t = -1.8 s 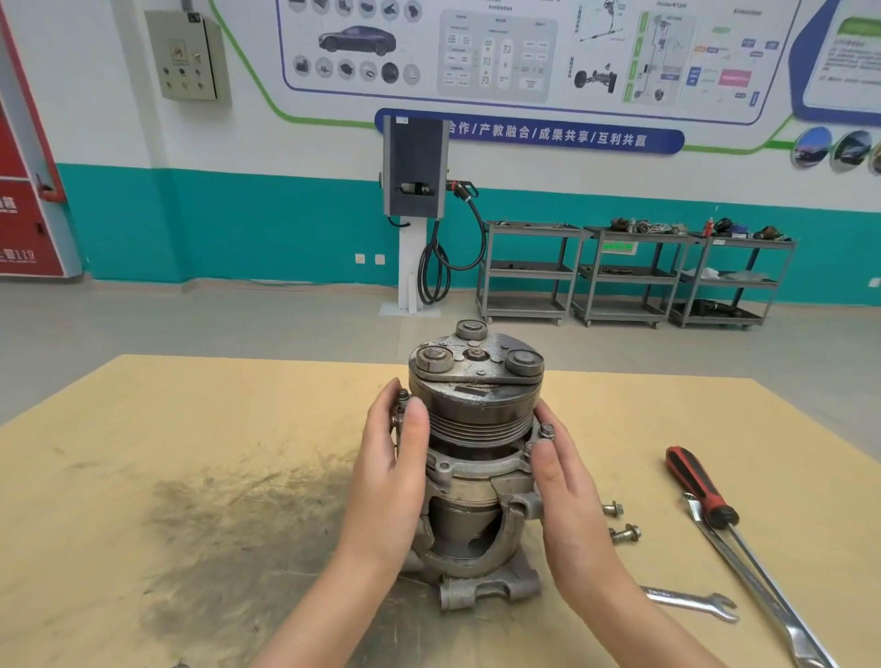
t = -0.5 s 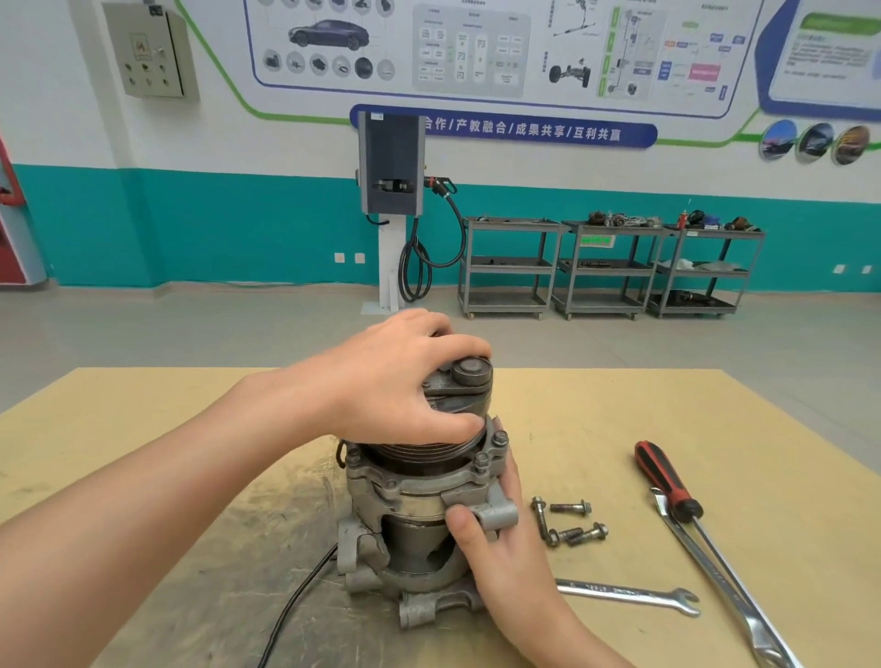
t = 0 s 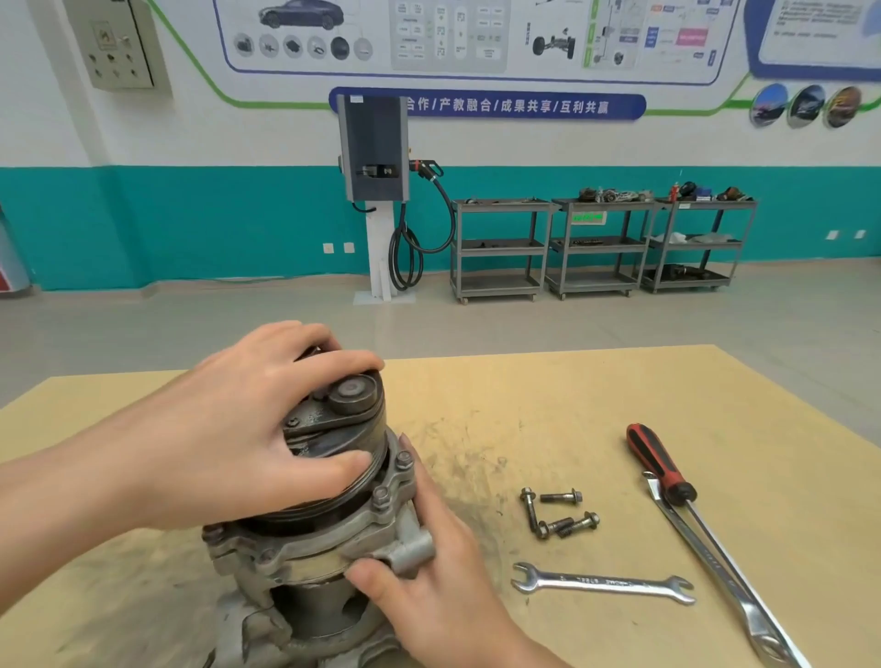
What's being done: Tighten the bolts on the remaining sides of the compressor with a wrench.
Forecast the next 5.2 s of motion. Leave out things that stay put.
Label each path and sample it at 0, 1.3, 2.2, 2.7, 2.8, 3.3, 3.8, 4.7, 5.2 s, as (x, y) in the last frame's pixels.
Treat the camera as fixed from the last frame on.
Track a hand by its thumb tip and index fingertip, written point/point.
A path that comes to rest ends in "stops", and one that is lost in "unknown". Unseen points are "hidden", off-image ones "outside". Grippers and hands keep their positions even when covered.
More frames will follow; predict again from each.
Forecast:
grey metal compressor with pulley: (317, 530) (375, 529) (338, 507) (314, 490) (296, 488) (232, 499) (222, 537) (269, 540) (237, 558)
left hand: (370, 461)/(393, 357) (460, 437)/(428, 352) (369, 405)/(361, 342) (294, 385)/(296, 331) (260, 384)/(271, 328) (96, 411)/(123, 371) (66, 513)/(110, 477) (101, 509)/(68, 433) (365, 487)/(316, 365)
right hand: (339, 556)/(401, 427) (484, 613)/(469, 476) (450, 483)/(456, 458) (428, 479)/(433, 451) (419, 468)/(421, 439) (362, 428)/(367, 395) (340, 411)/(323, 366) (364, 404)/(363, 366) (412, 423)/(397, 418)

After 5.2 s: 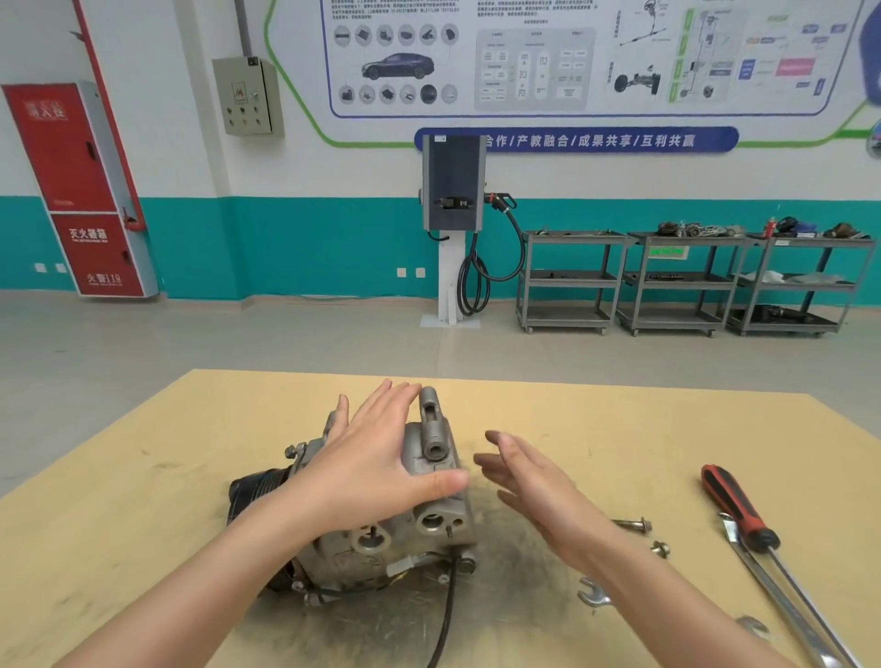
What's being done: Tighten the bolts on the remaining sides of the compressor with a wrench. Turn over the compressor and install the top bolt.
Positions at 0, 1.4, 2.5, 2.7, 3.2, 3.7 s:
grey metal compressor with pulley: (365, 516) (496, 450) (434, 444) (434, 431) (435, 458) (428, 464)
left hand: (470, 472)/(422, 375) (481, 335)/(443, 307) (348, 333)/(370, 323) (296, 458)/(336, 470) (440, 594)/(392, 454) (371, 469)/(410, 482)
right hand: (497, 432)/(480, 428) (559, 368)/(555, 355) (513, 378)/(514, 335) (508, 403)/(515, 335) (655, 459)/(660, 418) (643, 514)/(627, 507)

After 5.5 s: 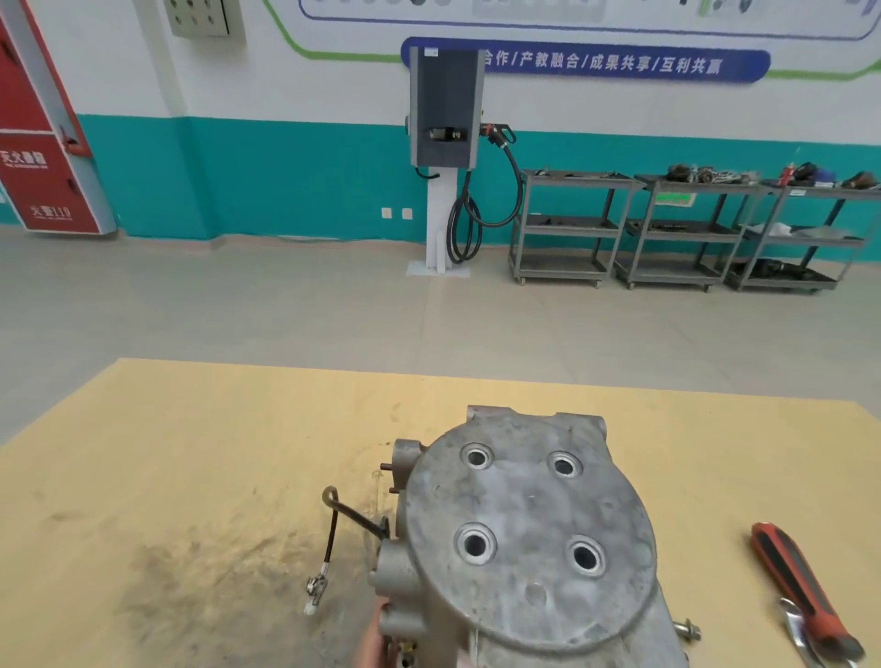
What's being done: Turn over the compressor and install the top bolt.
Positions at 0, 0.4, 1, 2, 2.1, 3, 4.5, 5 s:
steel flange bolt: hidden hidden (607, 488) (564, 464) (563, 455) hidden (562, 460) (561, 460)

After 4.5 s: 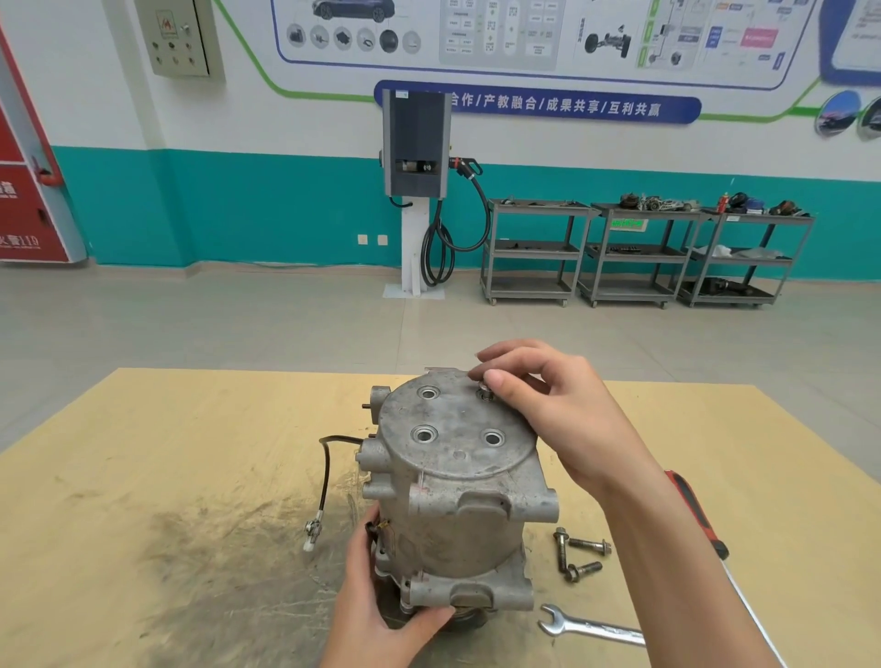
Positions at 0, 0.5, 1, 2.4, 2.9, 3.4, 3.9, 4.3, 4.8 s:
right hand: (481, 377)/(473, 383) (483, 380)/(465, 383) (481, 378)/(473, 383) (473, 380)/(484, 383) (460, 379)/(486, 383) (465, 382)/(491, 384) (457, 384)/(483, 384) (473, 385)/(485, 386) (464, 382)/(483, 388)

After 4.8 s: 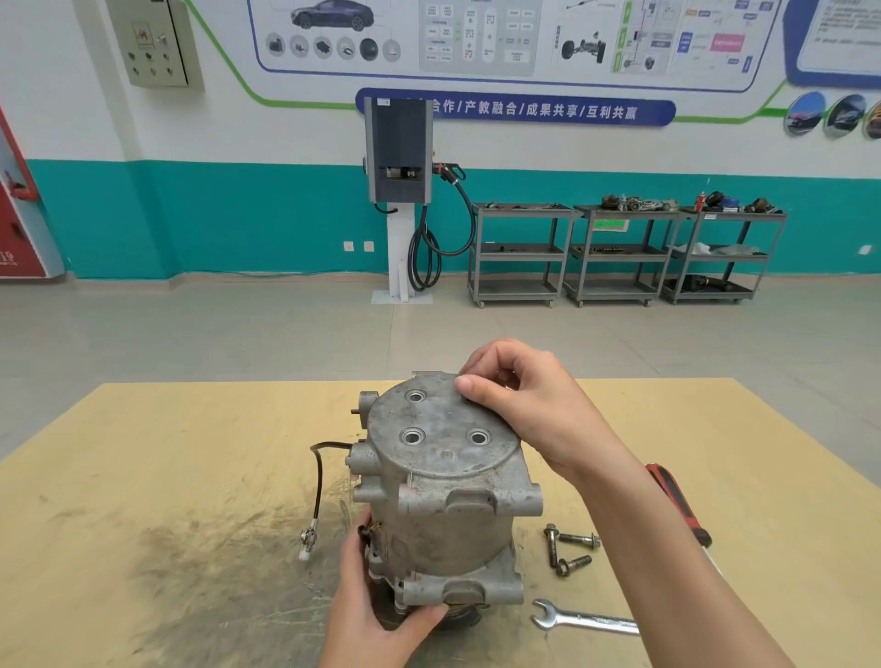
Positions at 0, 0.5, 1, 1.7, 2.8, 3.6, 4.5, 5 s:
steel flange bolt: (578, 539) (578, 539) (578, 539) (578, 539) (578, 539) (578, 539) (567, 470) (481, 428)
right hand: (450, 384)/(468, 389) (460, 385)/(464, 388) (451, 381)/(474, 389) (467, 374)/(464, 387) (510, 409)/(484, 403) (567, 484)/(553, 468) (572, 480)/(570, 474) (487, 406)/(469, 389)

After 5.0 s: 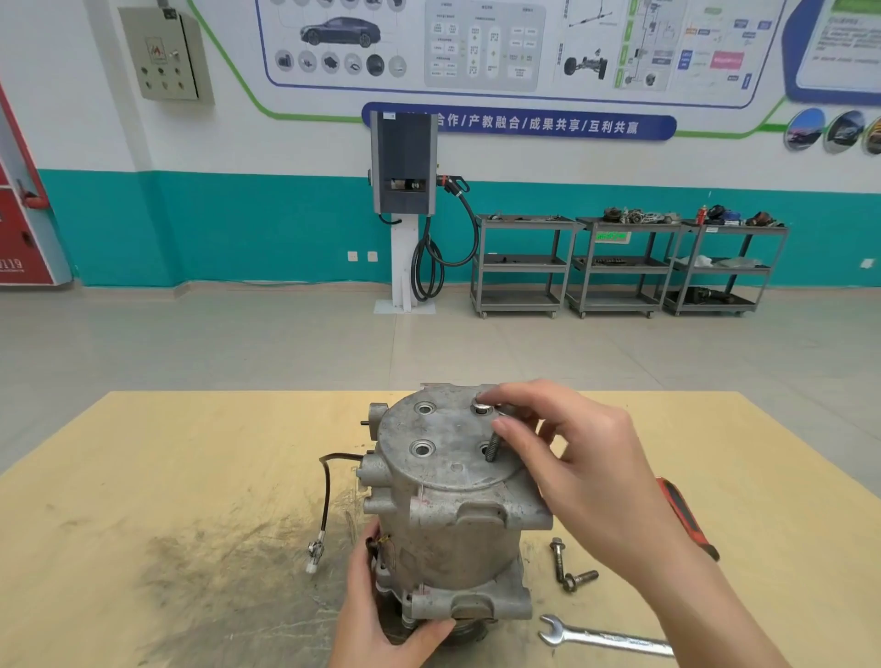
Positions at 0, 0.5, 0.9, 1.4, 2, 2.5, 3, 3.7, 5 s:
left hand: (468, 641)/(395, 514) (445, 618)/(394, 516) (457, 631)/(391, 516) (466, 642)/(395, 515) (462, 640)/(393, 517) (459, 631)/(389, 515) (460, 628)/(391, 518) (459, 634)/(384, 516) (463, 615)/(391, 518)
right hand: (497, 418)/(479, 401) (472, 418)/(454, 399) (479, 431)/(461, 411) (466, 437)/(462, 440) (480, 432)/(464, 436) (481, 404)/(467, 402) (474, 402)/(465, 388) (478, 404)/(469, 401) (487, 399)/(471, 402)

